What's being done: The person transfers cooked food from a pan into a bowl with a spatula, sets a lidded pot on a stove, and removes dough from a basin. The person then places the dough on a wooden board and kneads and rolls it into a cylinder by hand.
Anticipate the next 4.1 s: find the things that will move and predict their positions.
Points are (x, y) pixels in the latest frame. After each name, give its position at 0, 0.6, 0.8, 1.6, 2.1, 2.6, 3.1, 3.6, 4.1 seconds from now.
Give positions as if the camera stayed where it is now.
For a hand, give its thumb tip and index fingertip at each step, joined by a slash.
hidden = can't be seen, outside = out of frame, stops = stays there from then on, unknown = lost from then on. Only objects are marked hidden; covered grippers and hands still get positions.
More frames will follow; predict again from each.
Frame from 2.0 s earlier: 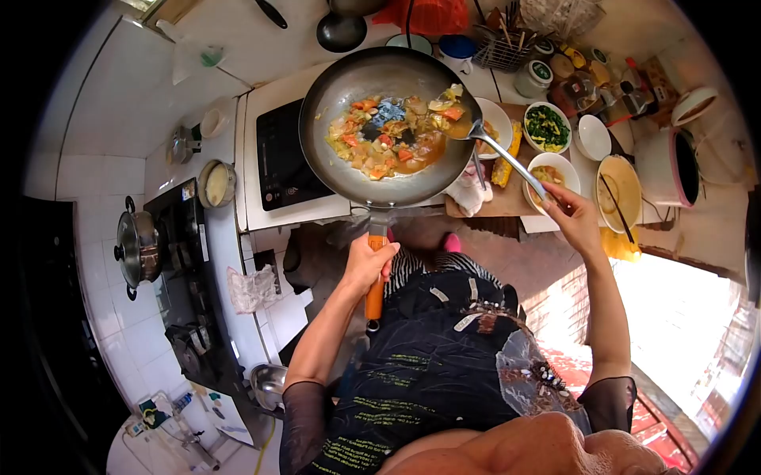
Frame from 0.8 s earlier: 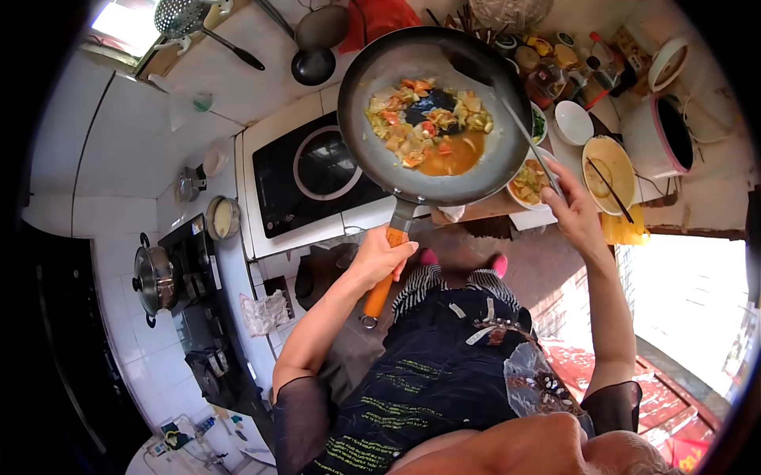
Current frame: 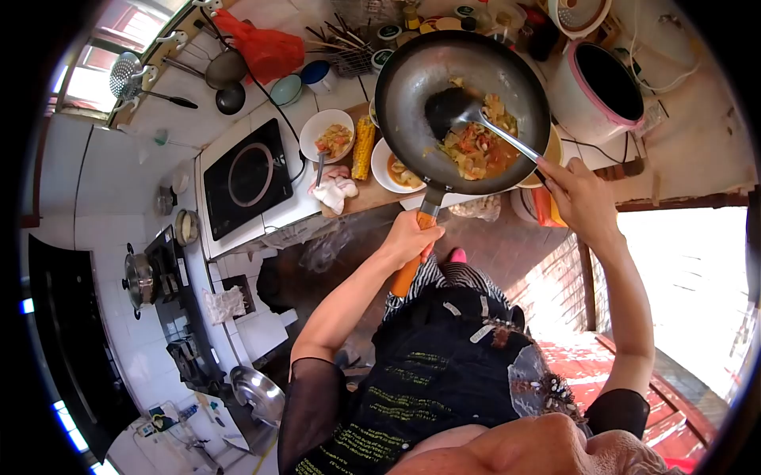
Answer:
wok with orange handle: (463, 114) (486, 107) (497, 107) (491, 98) (503, 97) (507, 97) (506, 97) (510, 98) (512, 94)
metal spatula: (490, 126) (528, 124) (521, 89) (549, 92) (539, 135) (539, 141) (535, 144) (559, 153) (562, 158)
left hand: (444, 230)/(433, 233) (457, 221)/(449, 222) (484, 223)/(474, 224) (496, 211)/(488, 214) (485, 204)/(471, 197) (490, 201)/(475, 195) (485, 202)/(471, 194) (483, 200)/(470, 192) (482, 199)/(470, 187)
right hand: (554, 183)/(543, 161) (592, 177)/(581, 158) (563, 143)/(556, 121) (590, 135)/(581, 119) (581, 182)/(573, 166) (574, 190)/(569, 173) (571, 192)/(565, 175) (594, 184)/(587, 172) (591, 194)/(586, 181)

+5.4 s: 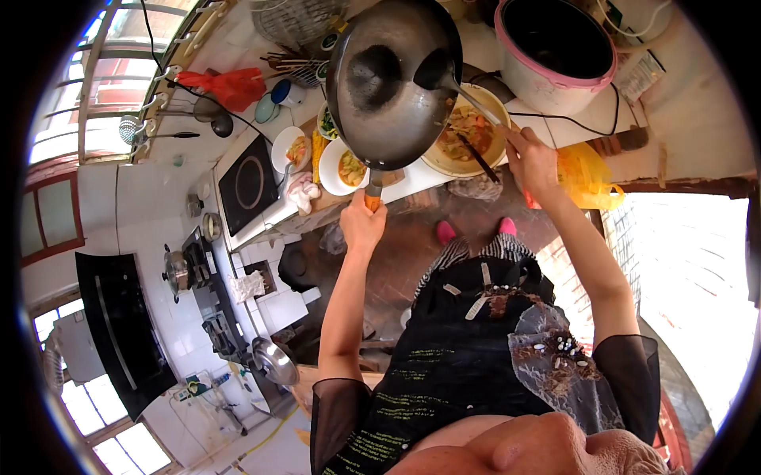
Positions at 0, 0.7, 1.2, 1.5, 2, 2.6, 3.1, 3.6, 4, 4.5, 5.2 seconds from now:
wok with orange handle: (394, 83) (400, 79) (389, 79) (393, 78) (396, 76) (418, 81) (426, 82) (424, 85) (408, 84) (380, 82) (289, 104)
metal spatula: (470, 100) (420, 71) (467, 139) (456, 139) (430, 147) (470, 136) (463, 140) (474, 111) (498, 144) (486, 138) (488, 121)
left hand: (381, 202)/(370, 196) (396, 199)/(389, 201) (385, 201)/(376, 197) (380, 199)/(369, 194) (386, 195)/(375, 192) (383, 198)/(372, 192) (383, 196)/(372, 188) (380, 200)/(369, 192) (368, 204)/(355, 197) (363, 208)/(352, 205) (358, 215)/(352, 223)
right hand: (509, 143)/(499, 125) (457, 135)/(455, 113) (520, 183)/(509, 165) (510, 182)/(500, 165) (480, 200)/(472, 181) (519, 176)/(510, 161) (523, 180)/(512, 166) (518, 162)/(510, 144) (535, 193)/(527, 175) (520, 184)/(513, 170) (533, 191)/(527, 170)

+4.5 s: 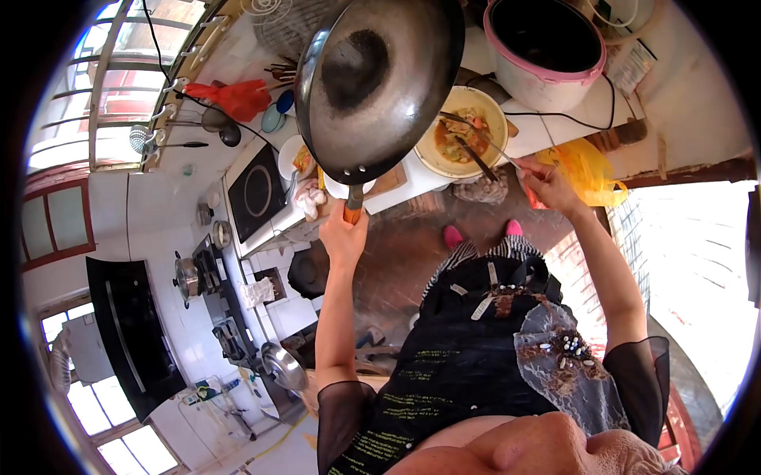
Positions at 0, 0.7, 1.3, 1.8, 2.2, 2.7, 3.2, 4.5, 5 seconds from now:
wok with orange handle: (378, 88) (294, 110) (273, 164) (236, 264) (228, 315) (226, 346) (218, 351) (211, 343) (211, 343)
metal spatula: (485, 139) (481, 124) (431, 147) (203, 289) (202, 327) (222, 345) (197, 328) stops
left hand: (363, 207)/(353, 204) (358, 213)/(353, 221) (333, 261)/(331, 268) (269, 339)/(271, 341) (254, 344)/(257, 348) (236, 348)/(240, 350) (225, 356)/(227, 357) (186, 301)/(189, 300) (182, 293)/(185, 293)
right hand: (516, 180)/(509, 167) (528, 186)/(521, 166) (497, 179)/(492, 163) (251, 267)/(249, 250) (217, 328)/(217, 321) (222, 345)/(225, 345) (210, 310)/(214, 309) (175, 248)/(181, 247) (176, 239)/(182, 239)

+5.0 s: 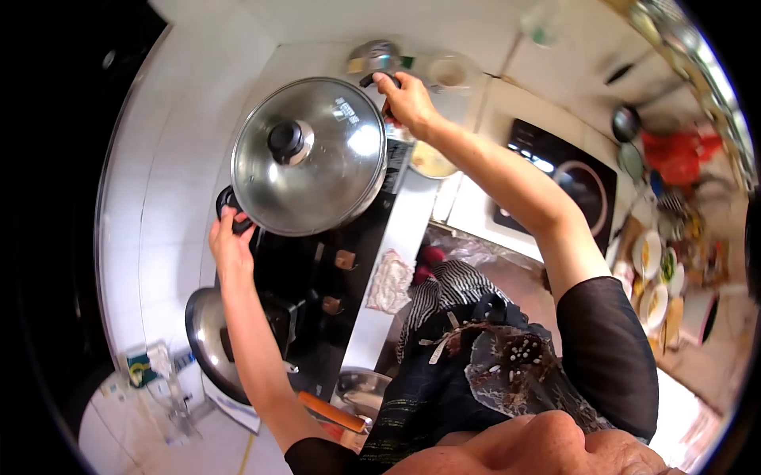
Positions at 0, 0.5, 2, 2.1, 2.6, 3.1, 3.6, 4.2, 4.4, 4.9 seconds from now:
steel pot with glass lid: (309, 157) (535, 187) (577, 191) (577, 191) (569, 189) (570, 190) (589, 194) stops
left hand: (225, 206)/(232, 209) (432, 157)/(442, 173) (533, 153)/(528, 161) (533, 154)/(530, 164) (481, 217)/(491, 201) (485, 210)/(497, 192) (553, 167)/(542, 143) (555, 172)/(544, 145) (557, 173)/(543, 146) (618, 261)/(615, 251)
right hand: (375, 73)/(380, 91) (607, 175)/(596, 186) (623, 202)/(620, 199) (621, 203)/(623, 197) (621, 203)/(624, 196) (621, 202)/(623, 197) (625, 205)/(628, 200) (607, 270)/(613, 268) (601, 276)/(607, 268) (608, 297)/(612, 290)

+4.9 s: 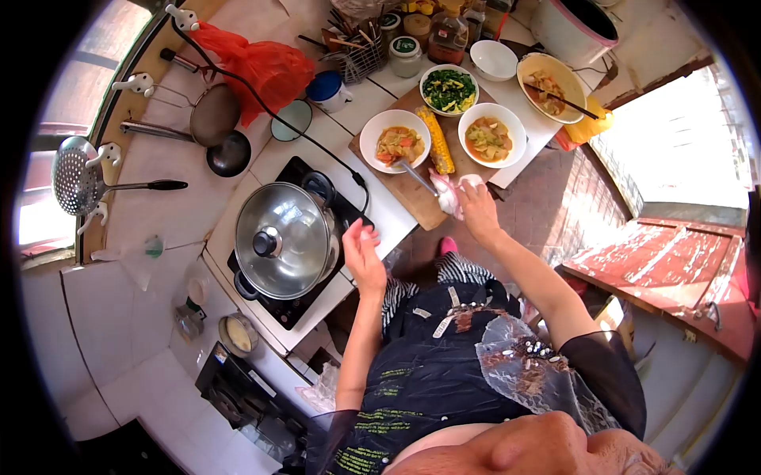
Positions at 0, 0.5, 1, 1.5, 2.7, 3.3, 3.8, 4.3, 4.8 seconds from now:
pink and white cloth: (452, 192) (478, 180) (472, 179) (422, 196) (506, 227) hidden hidden hidden hidden
red wooden door: (660, 273) (660, 273) (660, 273) (660, 273) (660, 273) (660, 273) (689, 256) (687, 231) (664, 218)
pair of dark chopsticks: hidden hidden hidden hidden (600, 340) (600, 340) (600, 340) (587, 342) (521, 421)
left hand: (365, 233)/(361, 221) (391, 174)/(380, 165) (377, 170)/(377, 164) (411, 211)/(417, 209) (542, 275)/(524, 283) (632, 295)/(645, 268) (641, 291)/(642, 270) (646, 282)/(645, 271) (639, 240)/(638, 220)
right hand: (464, 203)/(459, 189) (496, 171)/(482, 177) (486, 174)/(478, 182) (422, 214)/(422, 202) (554, 313)/(544, 321) (525, 379)/(521, 378) (583, 350)/(570, 351) (584, 334)/(574, 336) (514, 410)/(510, 414)

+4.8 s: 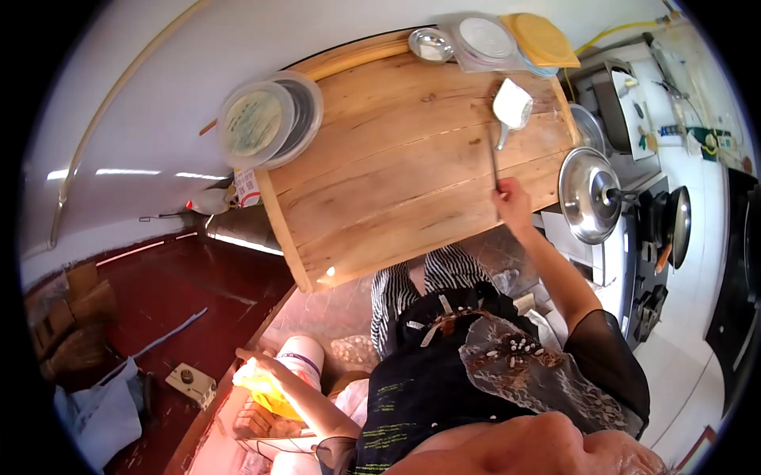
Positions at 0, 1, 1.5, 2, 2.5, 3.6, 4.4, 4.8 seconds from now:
pair of dark chopsticks: (493, 164) (539, 126) stops
steel lid with black knob: hidden hidden hidden hidden hidden hidden (516, 253) (551, 261)
left hand: (240, 352)/(238, 362) (450, 197)/(436, 176) (450, 197)/(443, 177) (473, 226)/(465, 193) (478, 261)/(477, 255) (449, 184)/(440, 176) (453, 183)/(444, 173) (458, 180)/(450, 170)
right hand: (492, 191)/(498, 185) (510, 176)/(516, 157) (509, 177)/(515, 156) (509, 183)/(515, 165) (483, 227)/(485, 223) (484, 164)/(490, 158) (529, 256)/(537, 246) (571, 271)/(583, 267)

